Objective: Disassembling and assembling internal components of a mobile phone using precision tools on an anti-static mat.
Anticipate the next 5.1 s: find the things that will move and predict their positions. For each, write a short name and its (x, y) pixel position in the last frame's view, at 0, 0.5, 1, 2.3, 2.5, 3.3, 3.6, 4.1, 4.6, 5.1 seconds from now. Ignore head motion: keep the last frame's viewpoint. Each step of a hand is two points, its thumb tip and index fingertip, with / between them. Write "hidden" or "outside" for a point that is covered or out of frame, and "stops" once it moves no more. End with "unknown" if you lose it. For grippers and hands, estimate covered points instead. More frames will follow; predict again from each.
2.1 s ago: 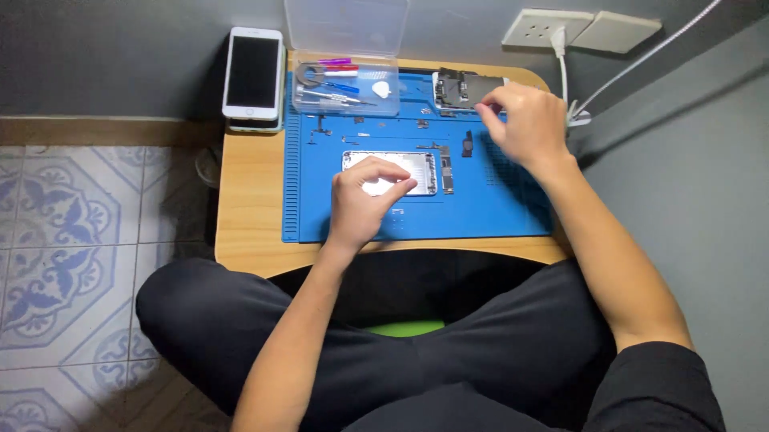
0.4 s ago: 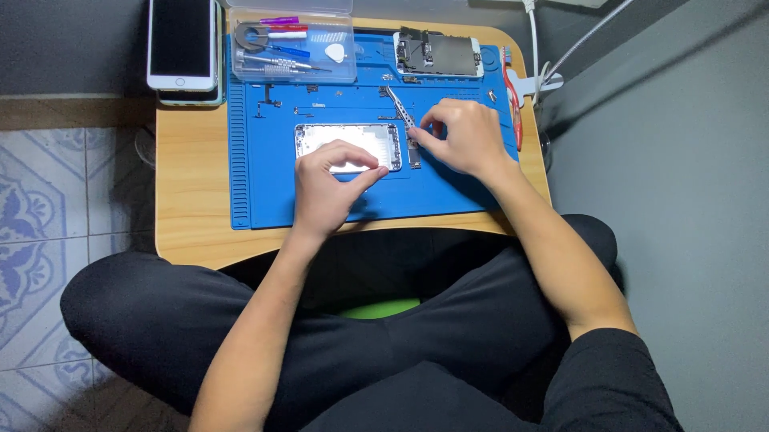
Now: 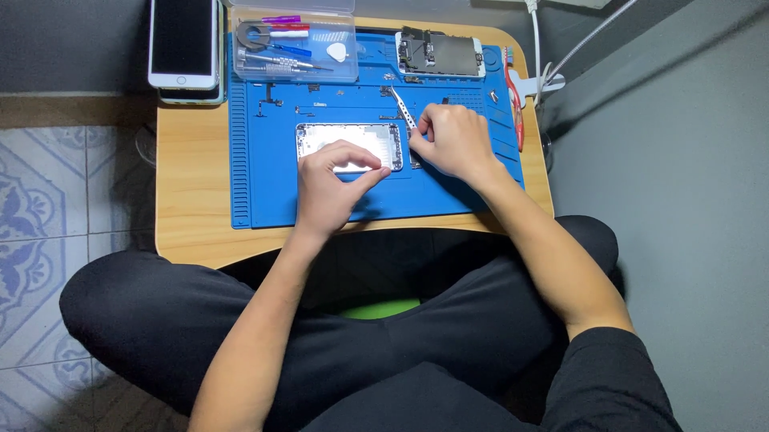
metal tweezers: (405, 112) (406, 115) (482, 103) (489, 88) (487, 87) (487, 86) (479, 93) (482, 82) stops
right hand: (413, 131)/(426, 136) (417, 127)/(428, 129) (483, 95)/(485, 98) (483, 78)/(471, 95) (481, 77)/(469, 94) (482, 75)/(471, 92) (471, 83)/(466, 103) (469, 78)/(468, 84) (462, 82)/(465, 85) (469, 81)/(466, 89)

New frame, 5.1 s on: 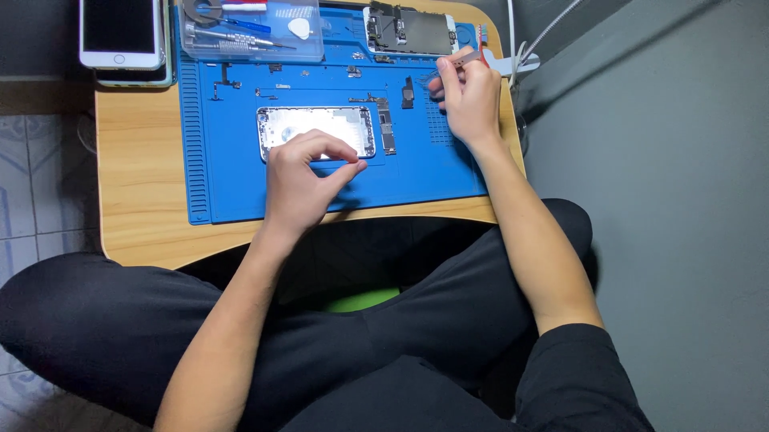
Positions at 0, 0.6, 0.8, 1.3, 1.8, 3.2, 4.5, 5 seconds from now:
metal tweezers: (457, 65) (459, 69) (461, 68) (459, 100) (425, 135) (424, 131) (472, 86) (491, 91)
left hand: (365, 161)/(359, 160) (366, 162)/(360, 160) (365, 161)/(359, 160) (363, 158)/(357, 155) (364, 158)/(361, 158) (365, 158)/(362, 150) (288, 161)/(273, 112) (290, 165)/(273, 96)
right hand: (442, 60)/(439, 69) (441, 62)/(438, 73) (443, 62)/(440, 72) (451, 99)/(441, 96) (416, 135)/(398, 142) (413, 127)/(400, 140) (459, 79)/(451, 93) (477, 81)/(472, 77)

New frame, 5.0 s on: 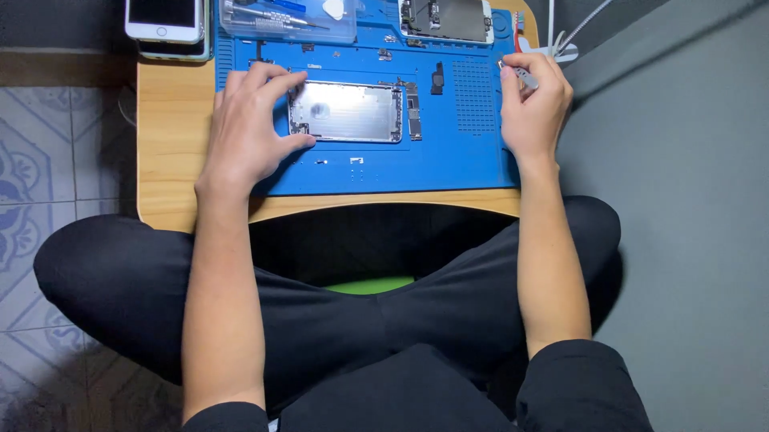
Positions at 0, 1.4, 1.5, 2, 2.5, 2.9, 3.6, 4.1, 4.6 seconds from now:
metal tweezers: (524, 77) (489, 72) (487, 71) (486, 80) (484, 89) stops
blue precision screwdriver: (281, 5) (281, 5) (281, 5) (281, 5) (277, 2) outside (318, 105) (314, 102) (308, 104)
left hand: (314, 142)/(303, 72) (313, 137)/(314, 70) (314, 136)/(316, 66) (319, 136)/(315, 82) (306, 138)/(316, 83) (304, 138)/(317, 75) (302, 134)/(314, 77) stops
right hand: (509, 66)/(504, 61) (492, 84)/(483, 79) (490, 85)/(482, 79) (478, 46)/(476, 46) (303, 9)/(308, 9) outside (309, 119)/(315, 101) (314, 108)/(326, 84) (310, 110)/(321, 89)

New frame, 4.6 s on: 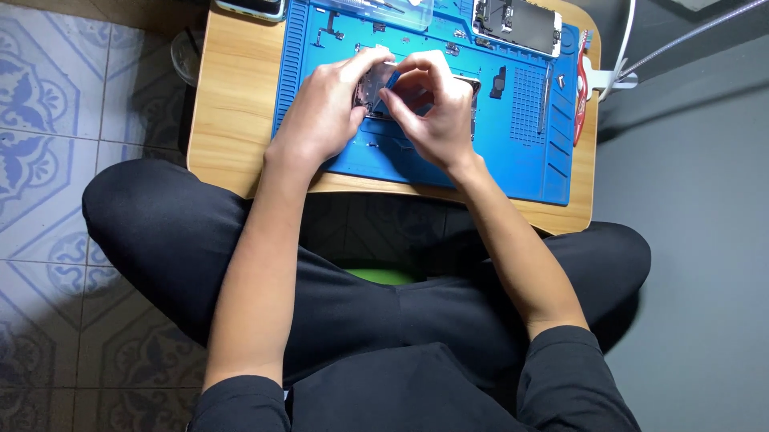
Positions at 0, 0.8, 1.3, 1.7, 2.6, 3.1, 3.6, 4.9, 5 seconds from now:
right hand: (382, 90)/(399, 71) (372, 79)/(402, 80) (375, 82)/(388, 76) (379, 77)/(380, 61) (374, 81)/(375, 64) (381, 83)/(377, 65) (383, 85)/(380, 66) (388, 84)/(379, 68) (378, 87)/(378, 72)

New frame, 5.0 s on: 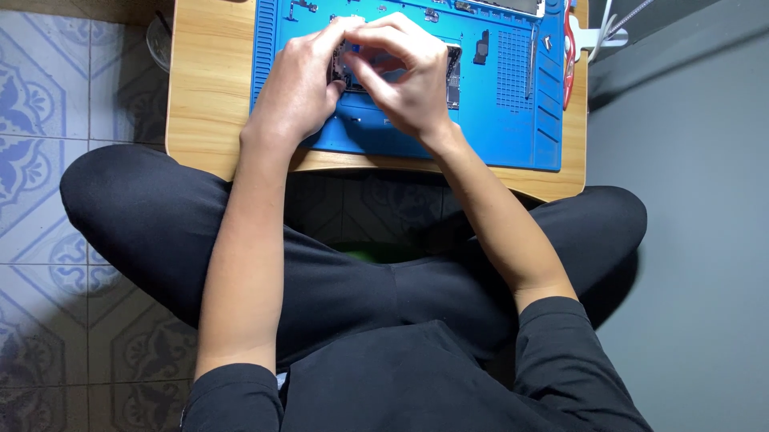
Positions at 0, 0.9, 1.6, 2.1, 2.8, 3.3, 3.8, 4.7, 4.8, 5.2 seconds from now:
blue precision screwdriver: (347, 53) (355, 45) (390, 31) (435, 6) outside (465, 2) (438, 14) outside outside outside
left hand: (335, 80)/(364, 22) (334, 84)/(361, 24) (330, 60)/(359, 5) (316, 51)/(328, 10) (327, 63)/(343, 30) (376, 49)/(376, 35) (407, 60)/(407, 56) (438, 106)/(439, 103) (444, 116)/(445, 111) (446, 112)/(442, 109)
right hand: (349, 52)/(348, 36) (360, 43)/(356, 20) (398, 14)/outside outside outside outside outside outside outside outside

